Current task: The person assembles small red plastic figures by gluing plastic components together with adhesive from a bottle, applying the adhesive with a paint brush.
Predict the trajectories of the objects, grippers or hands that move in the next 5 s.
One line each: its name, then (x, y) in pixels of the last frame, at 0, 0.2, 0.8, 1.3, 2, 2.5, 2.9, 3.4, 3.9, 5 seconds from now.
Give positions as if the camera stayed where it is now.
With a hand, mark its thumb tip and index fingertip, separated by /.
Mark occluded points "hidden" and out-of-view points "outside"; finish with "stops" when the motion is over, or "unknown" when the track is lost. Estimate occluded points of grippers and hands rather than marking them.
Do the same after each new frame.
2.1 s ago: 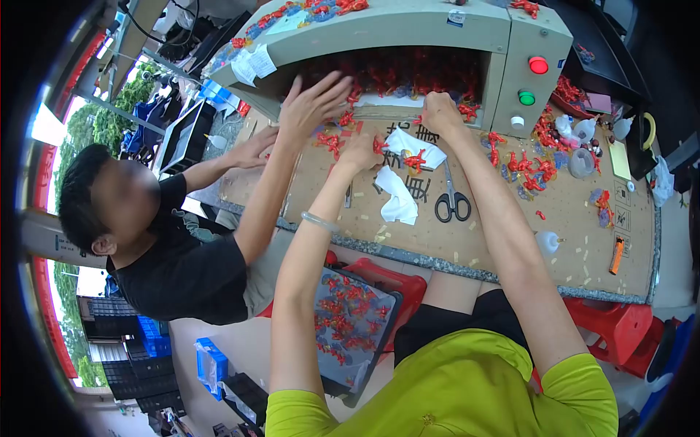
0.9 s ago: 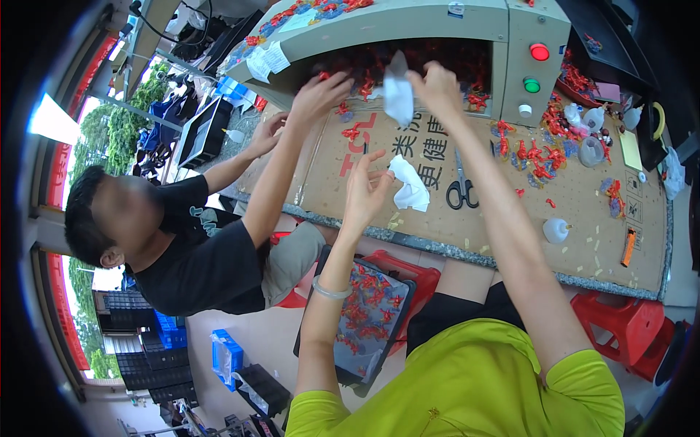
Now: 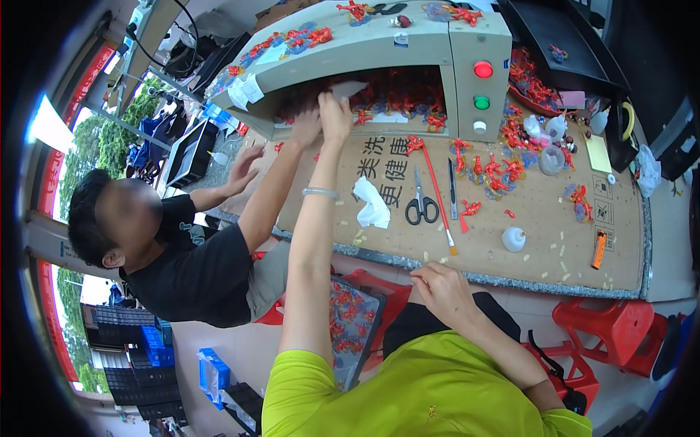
red plastic figure with amber and blue base: hidden hidden hidden hidden (401, 118) (437, 269) (474, 279) (474, 282) (462, 278) (459, 281)
white tissue sheet: (347, 91) (333, 107) (357, 185) stops
left hand: (339, 101)/(326, 94) (351, 133)/(334, 113) (426, 109)/(422, 105) (438, 80)/(433, 69) (391, 123)/(397, 117) (432, 275)/(435, 261) (467, 284)/(468, 272) (469, 290)/(478, 277) (462, 289)/(467, 275) (461, 293)/(461, 281)
right hand: (416, 282)/(416, 278) (427, 298)/(428, 295) (429, 289)/(417, 276) (436, 287)/(432, 273) (440, 286)/(436, 273) (465, 275)/(466, 257) (490, 281)/(487, 271) (488, 277)/(484, 272) (478, 271)/(472, 265) (473, 271)/(464, 266)

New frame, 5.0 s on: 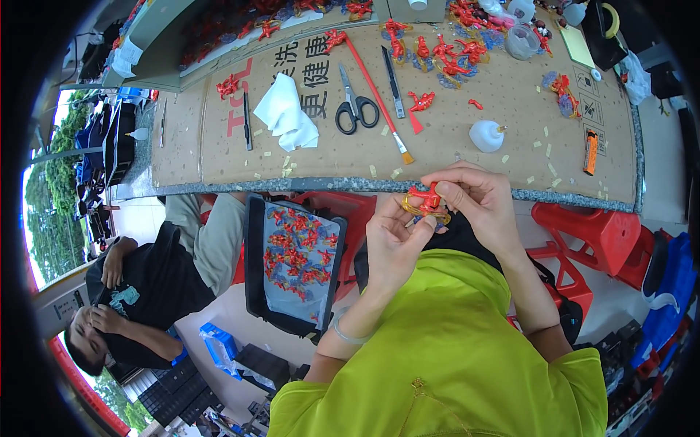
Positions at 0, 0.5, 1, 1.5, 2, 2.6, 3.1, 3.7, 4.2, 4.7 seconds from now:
red plastic figure with amber and blue base: (425, 201) (374, 195) (374, 194) (396, 194) (390, 200) (375, 196) (383, 184) (411, 182) (396, 190) (397, 190)
red-handled paint brush: (376, 96) (376, 86) (515, 148) (538, 219) (540, 189) (391, 93) stops
left hand: (431, 216)/(429, 200) (377, 207)/(375, 197) (381, 205)/(376, 196) (401, 208)/(393, 197) (396, 212)/(389, 202) (374, 208)/(374, 196) (394, 198)/(374, 168) (402, 221)/(361, 184) (379, 207)/(331, 160) (402, 202)/(389, 163)
right hand: (443, 187)/(429, 180) (404, 126)/(404, 126) (420, 183)/(423, 171) (432, 212)/(434, 205) (426, 204)/(427, 197) (433, 147)/(429, 124) (414, 202)/(410, 199) (423, 185)/(399, 168) (416, 196)/(414, 171) (422, 197)/(425, 185)

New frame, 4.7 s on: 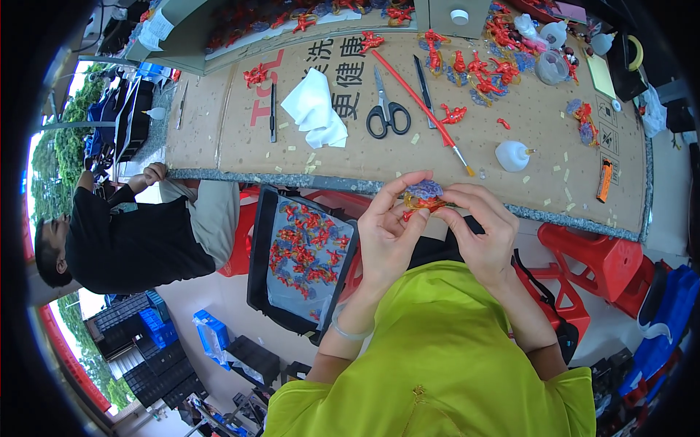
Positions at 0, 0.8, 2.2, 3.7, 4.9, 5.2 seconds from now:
red plastic figure with amber and blue base: (423, 199) (416, 206) (434, 210) (423, 214) stops
left hand: (427, 211)/(418, 171) (419, 216)/(404, 180) (438, 220)/(424, 184) (434, 233)/(428, 198) (434, 236)/(432, 195) (432, 234)/(429, 191)
right hand: (446, 208)/(452, 197) (441, 218)/(448, 207) (428, 213)/(454, 200) (426, 214)/(436, 221) (431, 212)/(441, 225) (432, 209)/(443, 223)

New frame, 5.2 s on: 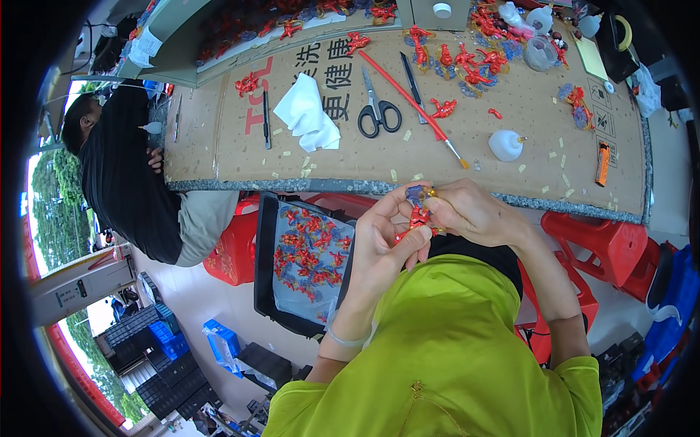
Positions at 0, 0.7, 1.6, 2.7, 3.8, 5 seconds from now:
red plastic figure with amber and blue base: (419, 208) (415, 203) (384, 205) (387, 203) (430, 195) (369, 204)
red-handled paint brush: (413, 105) (413, 105) (520, 158) (635, 216) (578, 246) (401, 90)
left hand: (428, 230)/(422, 186) (429, 217)/(420, 179) (385, 210)/(386, 183) (392, 207)/(384, 180) (437, 206)/(427, 169) (380, 215)/(366, 179)
right hand: (426, 204)/(439, 217) (446, 218)/(444, 214) (452, 180)/(456, 162) (569, 173)/(574, 162) (502, 220)/(499, 213) (444, 147)/(444, 137)

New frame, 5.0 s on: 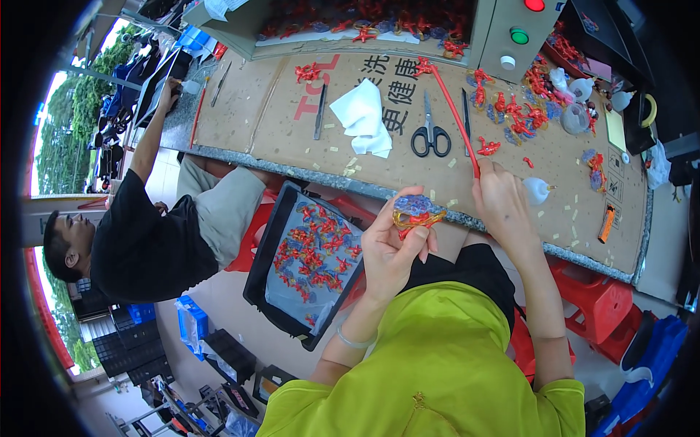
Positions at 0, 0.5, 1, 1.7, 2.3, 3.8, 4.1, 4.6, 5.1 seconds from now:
red plastic figure with amber and blue base: (416, 213) (434, 207) (453, 210) (459, 213) (463, 212) (441, 210) (440, 209) (457, 214) (454, 214)
red-handled paint brush: (458, 122) (458, 146) stops
white plastic glue bottle: (536, 190) (536, 190) (542, 187) (543, 230) (534, 235) (579, 204) (572, 195) stops
left hand: (424, 225)/(418, 191) (439, 219)/(438, 184) (457, 225)/(461, 189) (457, 231)/(463, 192) (462, 230)/(466, 193) (444, 226)/(449, 193) (439, 224)/(446, 194) (457, 227)/(463, 196) (453, 228)/(462, 197)
right hand: (481, 181)/(483, 172) (545, 214)/(579, 196) (534, 197)/(548, 180) (543, 237)/(538, 225) (519, 244)/(530, 229) (572, 216)/(572, 192) (558, 208)/(568, 187) (604, 223)/(612, 220) (608, 200)/(592, 212)

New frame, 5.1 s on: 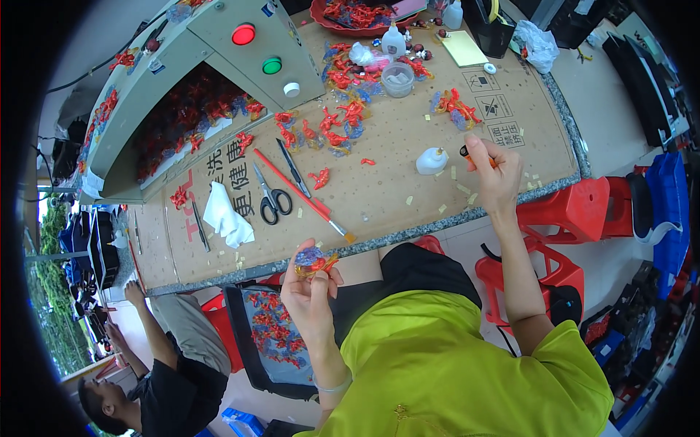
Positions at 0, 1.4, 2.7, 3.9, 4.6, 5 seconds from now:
white plastic glue bottle: (432, 161) (432, 161) (432, 161) (422, 197) (386, 234) (383, 237)
orange lighter: (472, 157) (460, 156) (524, 141) stops
left hand: (319, 273)/(313, 243) (309, 277)/(301, 249) (316, 277)/(308, 247) (329, 264)/(320, 232) (326, 269)/(307, 239) (325, 270)/(306, 240)
right hand: (471, 138)/(467, 159) (462, 135)/(463, 158) outside/(548, 436) (414, 208)/(414, 168) (382, 242)/(382, 222) (377, 248)/(378, 225)

